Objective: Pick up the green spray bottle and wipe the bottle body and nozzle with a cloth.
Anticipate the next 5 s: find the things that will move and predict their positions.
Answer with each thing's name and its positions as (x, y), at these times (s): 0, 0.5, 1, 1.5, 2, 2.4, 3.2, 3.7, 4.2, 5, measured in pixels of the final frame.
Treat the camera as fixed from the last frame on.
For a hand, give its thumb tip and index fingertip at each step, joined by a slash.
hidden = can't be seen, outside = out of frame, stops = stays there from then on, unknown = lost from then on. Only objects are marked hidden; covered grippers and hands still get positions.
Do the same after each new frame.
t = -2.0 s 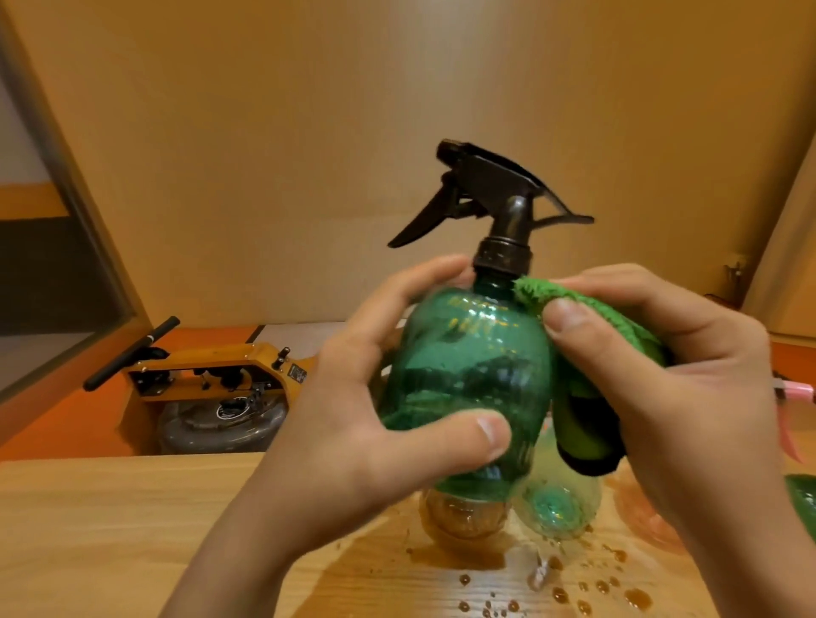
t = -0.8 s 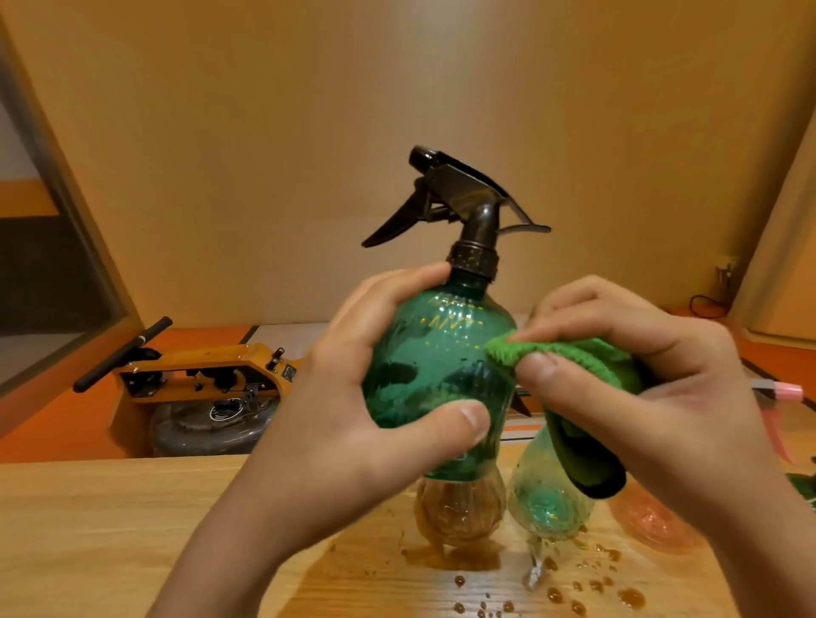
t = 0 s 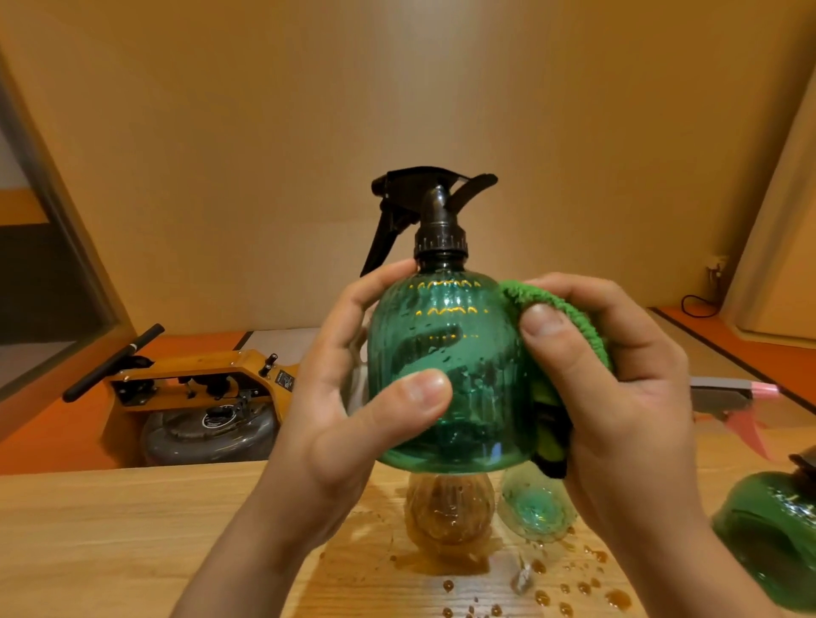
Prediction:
green spray bottle with black trigger: (449, 344) (475, 338) (455, 376) (442, 373) (463, 394) (465, 392) (454, 367) (453, 377) (463, 388) (429, 362)
green cloth with black trim: (558, 363) (574, 353) (566, 376) (577, 397) (573, 385) (572, 384) (561, 387) (557, 391) (578, 386) (574, 408)
left hand: (431, 393)/(425, 273) (487, 388)/(443, 264) (497, 459)/(468, 293) (486, 451)/(463, 294) (509, 482)/(489, 311) (512, 471)/(487, 307) (463, 433)/(455, 292) (506, 447)/(451, 266) (505, 453)/(478, 278) (463, 418)/(436, 256)
right hand: (528, 320)/(521, 306) (547, 301)/(548, 291) (511, 324)/(503, 315) (498, 362)/(494, 346) (503, 345)/(502, 332) (504, 343)/(501, 327) (541, 335)/(521, 317) (505, 332)/(505, 315) (509, 345)/(509, 328) (506, 388)/(484, 358)

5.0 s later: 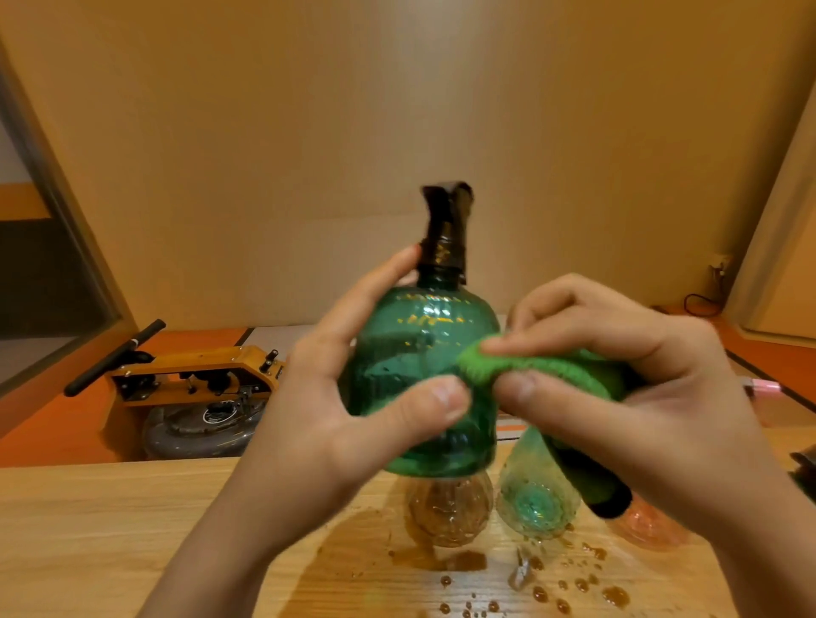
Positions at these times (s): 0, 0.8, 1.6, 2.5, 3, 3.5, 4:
green spray bottle with black trigger: (426, 354) (425, 333) (451, 381) (415, 327) (388, 314) (394, 324) (403, 310)
green cloth with black trim: (571, 401) (544, 371) (571, 372) (552, 388) (524, 390) (534, 400) (522, 377)
left hand: (460, 411)/(433, 247) (415, 373)/(403, 245) (477, 448)/(457, 261) (420, 379)/(393, 236) (393, 351)/(354, 221) (408, 362)/(374, 227) (418, 357)/(362, 214)
right hand: (503, 380)/(481, 350) (491, 327)/(488, 300) (500, 334)/(500, 324) (477, 367)/(472, 353) (467, 357)/(467, 346) (478, 377)/(461, 361) (480, 331)/(476, 322)

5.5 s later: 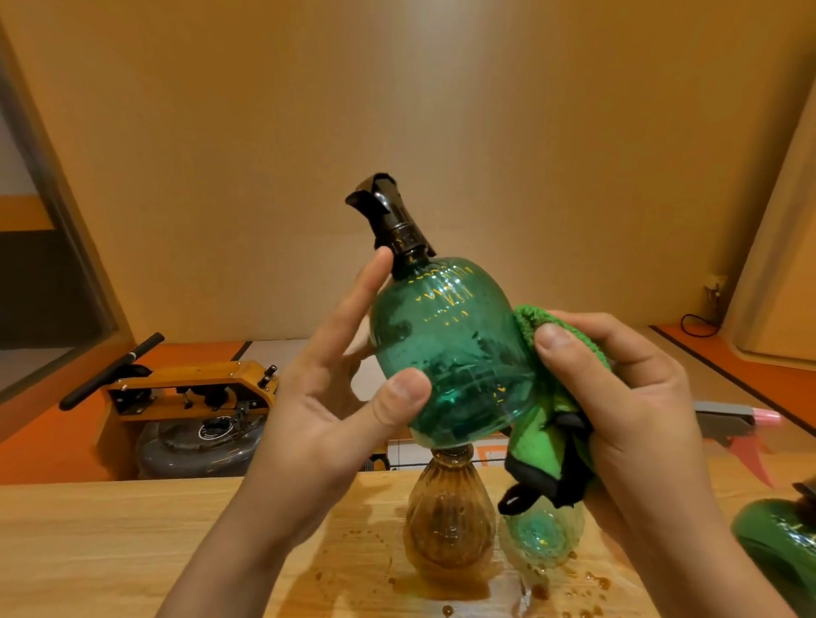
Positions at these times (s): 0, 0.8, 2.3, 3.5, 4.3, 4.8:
green spray bottle with black trigger: (446, 331) (427, 338) (409, 338) (432, 349) (403, 335) (404, 335)
green cloth with black trim: (551, 410) (555, 418) (535, 421) (537, 417) (520, 425) (538, 412)
left hand: (438, 379)/(390, 245) (422, 373)/(417, 267) (414, 380)/(402, 276) (399, 405)/(411, 271) (419, 378)/(406, 271) (420, 376)/(403, 270)
right hand: (552, 351)/(531, 338) (501, 396)/(485, 383) (489, 381)/(477, 361) (387, 264)/(398, 226) (465, 399)/(450, 374) (492, 380)/(480, 357)

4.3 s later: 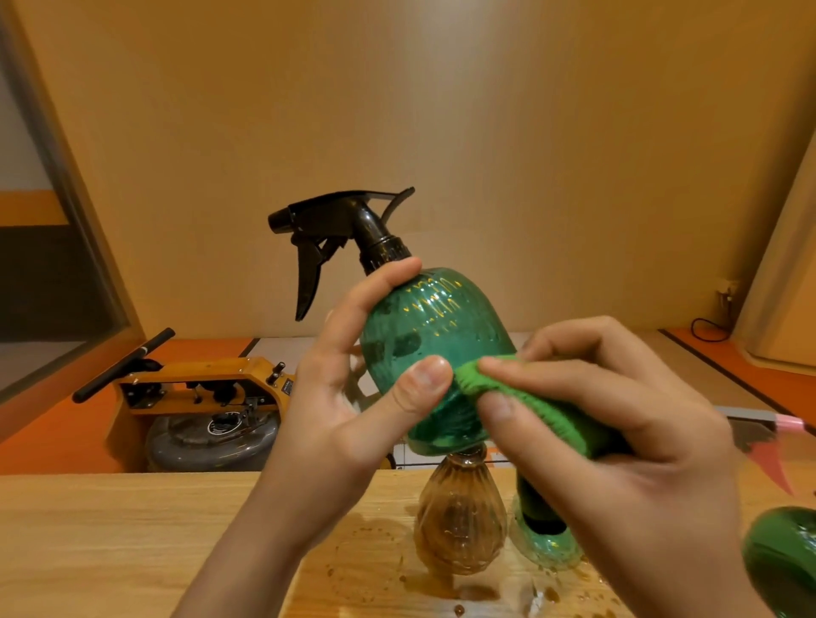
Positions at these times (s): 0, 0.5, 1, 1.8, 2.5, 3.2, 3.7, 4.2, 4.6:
green spray bottle with black trigger: (428, 334) (430, 334) (441, 340) (447, 337) (444, 337) (439, 333) (478, 349) (446, 344) (453, 350)
green cloth with black trim: (548, 426) (567, 413) (553, 410) (585, 413) (552, 417) (544, 408) (569, 415) (568, 409) (579, 402)
left hand: (445, 377)/(431, 269) (445, 375)/(428, 268) (478, 384)/(438, 271) (466, 375)/(450, 267) (444, 371)/(445, 274) (457, 358)/(429, 254) (480, 395)/(474, 298) (438, 363)/(456, 289) (446, 363)/(463, 295)
right hand: (492, 398)/(476, 373) (519, 381)/(506, 357) (517, 363)/(514, 336) (535, 378)/(512, 353) (497, 389)/(486, 363) (526, 361)/(513, 336) (574, 340)/(547, 323) (523, 375)/(507, 350) (534, 359)/(521, 350)

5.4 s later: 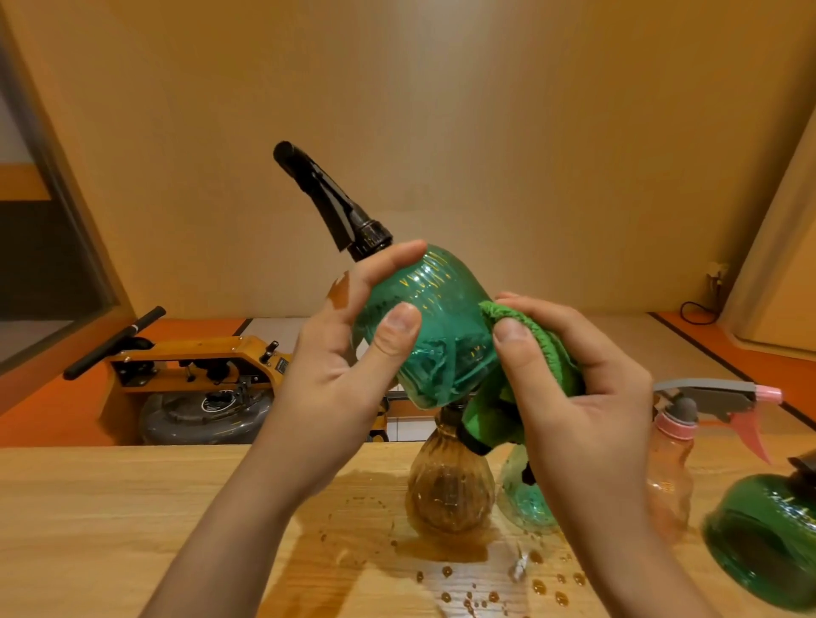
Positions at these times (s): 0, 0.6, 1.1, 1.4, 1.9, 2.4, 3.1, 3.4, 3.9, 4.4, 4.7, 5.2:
green spray bottle with black trigger: (421, 308) (454, 313) (422, 301) (421, 306) (416, 309) (432, 308) (437, 309) (435, 315) (423, 308) (422, 309) (445, 324) (432, 323)
green cloth with black trim: (520, 377) (543, 382) (542, 384) (542, 394) (544, 381) (531, 385) (549, 390) (553, 383) (546, 381) (539, 379) (542, 389) (541, 379)
left hand: (411, 310)/(431, 249) (447, 337)/(443, 244) (424, 319)/(436, 240) (420, 317)/(432, 243) (416, 318)/(425, 241) (445, 330)/(443, 249) (414, 344)/(427, 244) (421, 348)/(430, 248) (417, 335)/(422, 242) (415, 339)/(419, 245) (442, 365)/(440, 251) (441, 345)/(438, 252)
right hand: (510, 328)/(497, 308) (565, 310)/(528, 305) (497, 348)/(482, 329) (490, 361)/(479, 343) (495, 341)/(491, 336) (519, 315)/(511, 312) (536, 318)/(512, 322) (523, 323)/(516, 333) (501, 332)/(502, 323) (500, 328)/(492, 319) (531, 319)/(512, 318) (497, 347)/(482, 335)

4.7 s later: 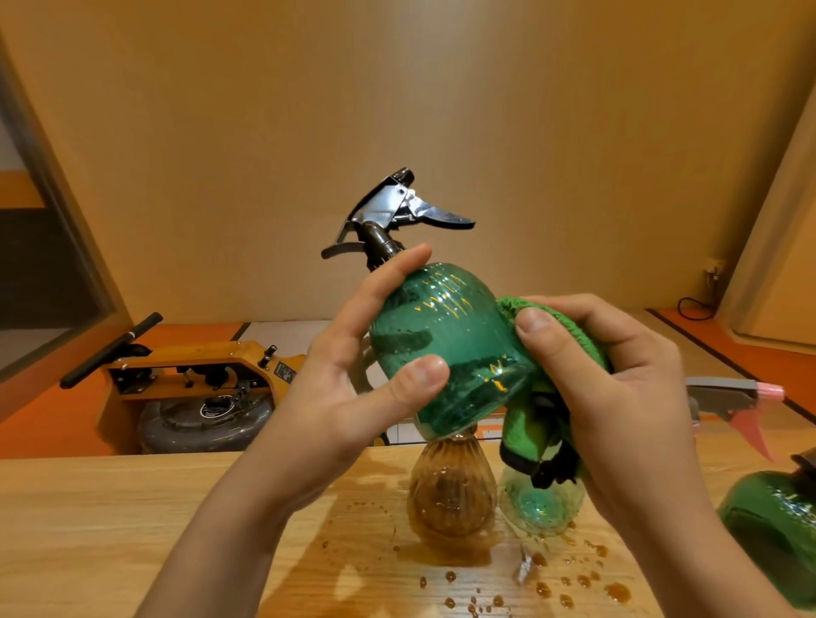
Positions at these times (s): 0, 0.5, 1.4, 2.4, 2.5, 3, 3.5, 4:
green spray bottle with black trigger: (444, 329) (431, 328) (465, 317) (490, 329) (476, 325) (450, 311) (468, 328) (461, 335)
green cloth with black trim: (543, 392) (542, 383) (554, 376) (579, 372) (571, 367) (570, 338) (561, 342) (564, 345)
left hand: (442, 371)/(438, 255) (440, 350)/(435, 255) (480, 385)/(462, 256) (479, 395)/(464, 255) (492, 437)/(461, 253) (467, 419)/(436, 241) (513, 446)/(484, 268) (497, 424)/(471, 269)
right hand: (531, 322)/(512, 321) (497, 351)/(481, 339) (554, 311)/(538, 300) (577, 288)/(561, 278) (572, 285)/(554, 274) (535, 295)/(534, 264) (516, 308)/(515, 277) (509, 315)/(507, 283)

